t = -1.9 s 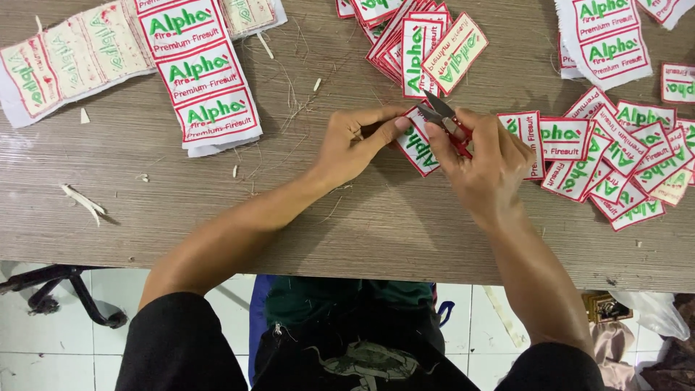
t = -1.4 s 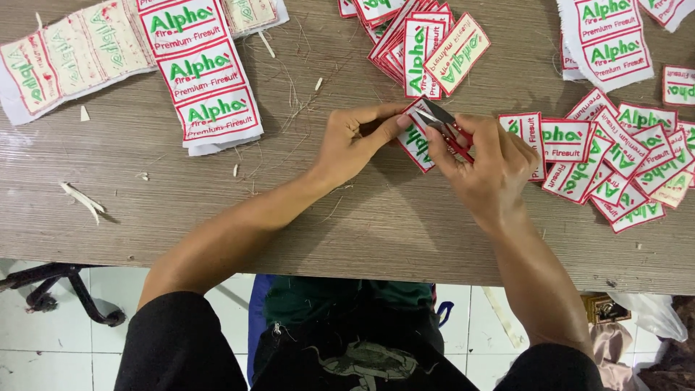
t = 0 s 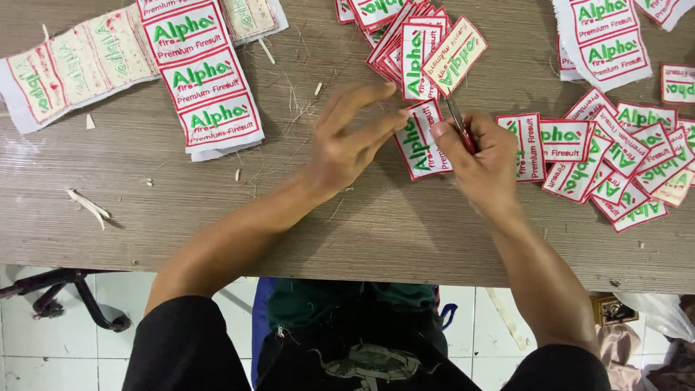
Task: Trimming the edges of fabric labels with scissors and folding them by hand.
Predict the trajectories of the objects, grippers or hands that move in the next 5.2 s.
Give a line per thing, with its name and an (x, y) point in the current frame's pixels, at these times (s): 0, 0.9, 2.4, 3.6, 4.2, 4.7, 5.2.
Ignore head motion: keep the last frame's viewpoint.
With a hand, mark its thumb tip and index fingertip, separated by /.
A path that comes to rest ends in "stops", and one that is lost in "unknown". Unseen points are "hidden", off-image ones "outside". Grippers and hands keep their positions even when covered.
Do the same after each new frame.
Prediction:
red-handled thread snips: (462, 125) (432, 130) hidden (440, 147) (448, 131) stops
red-bordered Alpha fabric label: (422, 139) (435, 116) (407, 162) (407, 170) (418, 144) (419, 136) (421, 135)
left hand: (401, 116)/(411, 113) (392, 108)/(396, 107) (412, 139)/(409, 129) (414, 146)/(411, 137) (409, 125)/(409, 103) (404, 120)/(400, 81) (408, 125)/(404, 85)
right hand: (441, 123)/(445, 134) (414, 132)/(443, 133) (446, 132)/(446, 157) (441, 140)/(446, 162) (436, 128)/(454, 134) stops

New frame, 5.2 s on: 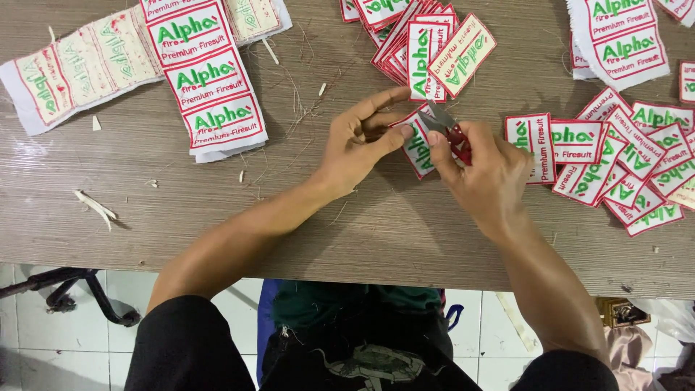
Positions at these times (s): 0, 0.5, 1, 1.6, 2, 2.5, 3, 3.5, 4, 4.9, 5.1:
red-handled thread snips: (452, 131) (454, 134) (463, 128) (504, 127) (469, 129) (447, 136) (468, 129) (449, 140) (453, 138) (439, 144) (488, 131)
red-bordered Alpha fabric label: (426, 139) (420, 144) (425, 141) (430, 151) (429, 138) (426, 134) (427, 145) (426, 136) (427, 138) (428, 157) (430, 155)
left hand: (413, 128)/(409, 88) (410, 127)/(405, 83) (412, 128)/(406, 86) (422, 142)/(420, 96) (411, 128)/(406, 94) (406, 123)/(393, 83) (415, 131)/(400, 88) (407, 125)/(394, 84) (406, 127)/(390, 81) (415, 143)/(406, 88) (420, 142)/(411, 86)
right hand: (437, 132)/(458, 138) (437, 131)/(455, 147) (439, 128)/(456, 141) (479, 109)/(474, 113) (449, 130)/(465, 131) (430, 136)/(455, 137) (450, 137)/(463, 143) (432, 138)/(454, 146) (441, 136)/(462, 145) (428, 138)/(439, 130) (475, 110)/(474, 118)

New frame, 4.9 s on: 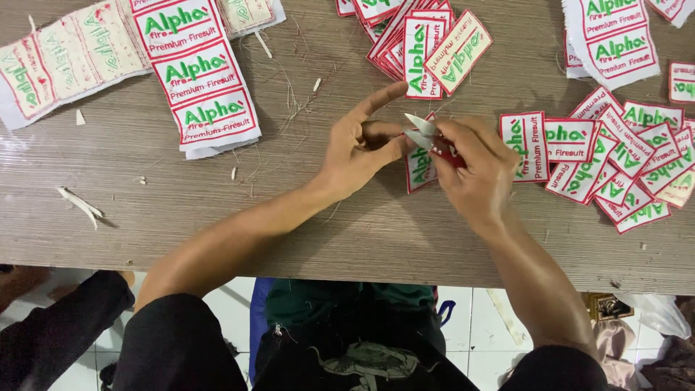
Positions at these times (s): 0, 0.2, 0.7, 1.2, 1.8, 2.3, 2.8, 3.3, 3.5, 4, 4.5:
red-handled thread snips: (437, 141) (485, 128) (457, 132) (504, 111) (452, 133) (447, 141) (456, 137) (502, 115) (474, 125) (494, 113) (455, 126)
red-bordered Alpha fabric label: (425, 154) (428, 152) (417, 140) (449, 113) (429, 116) (428, 131) (427, 136) (431, 138) (417, 149) (429, 109) (418, 104)
left hand: (412, 139)/(403, 84) (418, 139)/(409, 82) (403, 124)/(398, 88) (383, 109)/(399, 101) (400, 127)/(403, 111) (406, 131)/(410, 119) (407, 135)/(415, 117) (407, 137)/(413, 119) (412, 138)/(417, 116) (397, 123)/(407, 111) (394, 118)/(401, 116)
right hand: (425, 135)/(437, 127) (473, 107)/(472, 115) (445, 125)/(456, 140) (479, 103)/(469, 123) (435, 135)/(461, 125) (428, 141)/(453, 132) (434, 137)/(462, 131) (462, 119)/(481, 108) (447, 126)/(453, 132) (477, 104)/(477, 105) (436, 124)/(465, 121)

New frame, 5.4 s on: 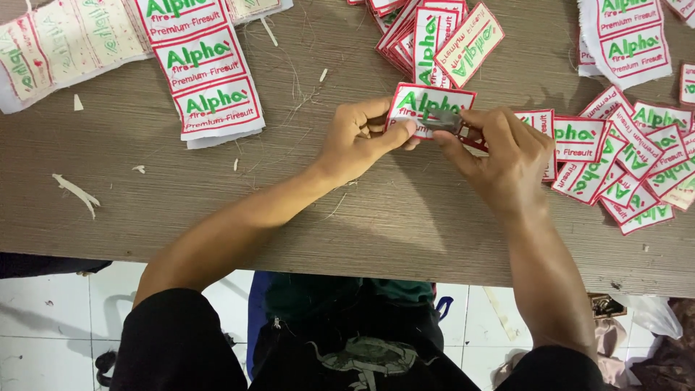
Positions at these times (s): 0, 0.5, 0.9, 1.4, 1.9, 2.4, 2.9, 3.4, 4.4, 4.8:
red-handled thread snips: (460, 128) (454, 143) (462, 137) (458, 140) (475, 196) (411, 205) (429, 165) (435, 161) (496, 106) (479, 116)
red-bordered Alpha fabric label: (430, 112) (435, 111) (428, 111) (431, 112) (426, 102) (431, 106) (429, 107) (425, 97) (431, 101) (411, 111)
left hand: (413, 128)/(418, 121) (417, 124)/(416, 102) (410, 124)/(414, 104) (412, 124)/(416, 104) (415, 109)/(412, 97) (415, 118)/(412, 112) (420, 111)/(414, 107) (415, 106)/(407, 100) (407, 101)/(410, 97) (386, 83)/(391, 78)
right hand: (435, 130)/(467, 118) (435, 146)/(455, 124) (440, 137)/(467, 128) (440, 139)/(466, 136) (433, 211)/(459, 182) (393, 187)/(389, 173) (424, 149)/(422, 137) (424, 137)/(432, 126) (451, 106)/(480, 82) (435, 116)/(463, 91)

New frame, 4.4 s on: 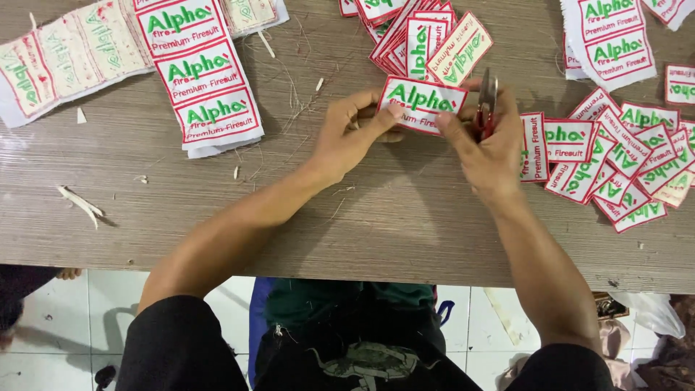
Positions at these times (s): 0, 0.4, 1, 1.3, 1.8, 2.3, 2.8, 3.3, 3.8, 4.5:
red-handled thread snips: (485, 110) (469, 119) (449, 120) (448, 121) (462, 126) (451, 133) (442, 131) (444, 131) (447, 136) (451, 142)
red-bordered Alpha fabric label: (422, 106) (404, 116) (420, 126) (423, 133) (427, 140) (424, 147) (426, 153) (426, 156) (427, 155) (419, 157)
left hand: (400, 106)/(402, 103) (378, 90)/(384, 85) (392, 105)/(398, 94) (400, 113)/(403, 98) (404, 116)/(409, 106) (407, 125)/(413, 112) (411, 126)/(417, 112) (412, 128)/(417, 115) (412, 128)/(419, 116) (414, 132)/(414, 111)
right hand: (442, 110)/(469, 87) (427, 121)/(453, 96) (427, 128)/(454, 105) (428, 122)/(448, 113) (443, 120)/(463, 117) (429, 130)/(455, 125) (446, 123)/(444, 132) (443, 125)/(446, 134) (448, 118)/(450, 128) (433, 136)/(438, 141)

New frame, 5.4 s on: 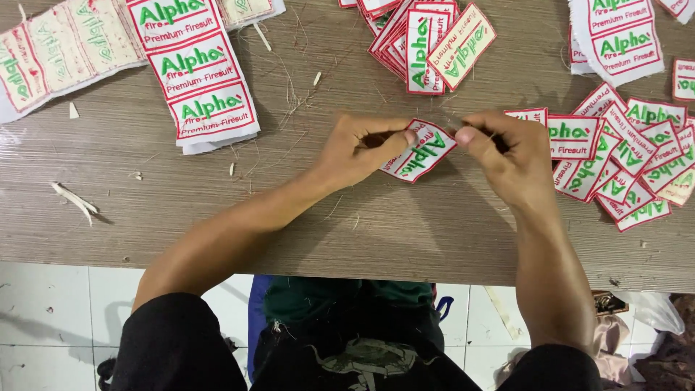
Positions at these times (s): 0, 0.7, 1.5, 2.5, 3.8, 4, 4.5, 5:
red-handled thread snips: (469, 128) (505, 111) (466, 120) (460, 135) (491, 136) (470, 125) (466, 130) (464, 131)
red-bordered Alpha fabric label: (415, 151) (414, 144) (401, 136) (400, 143) (402, 139) (405, 140) (403, 122) (405, 124)
left hand: (411, 134)/(421, 126) (409, 126)/(409, 139) (397, 119)/(390, 109) (406, 121)/(411, 90) (396, 115)/(402, 107) (407, 114)/(414, 110) (410, 121)/(406, 94) (410, 122)/(404, 96)
right hand: (461, 126)/(457, 132) (494, 107)/(520, 73) (452, 117)/(473, 109) (443, 133)/(462, 124) (477, 146)/(492, 126) (446, 128)/(455, 111) (447, 129)/(468, 121) (448, 128)/(465, 126)

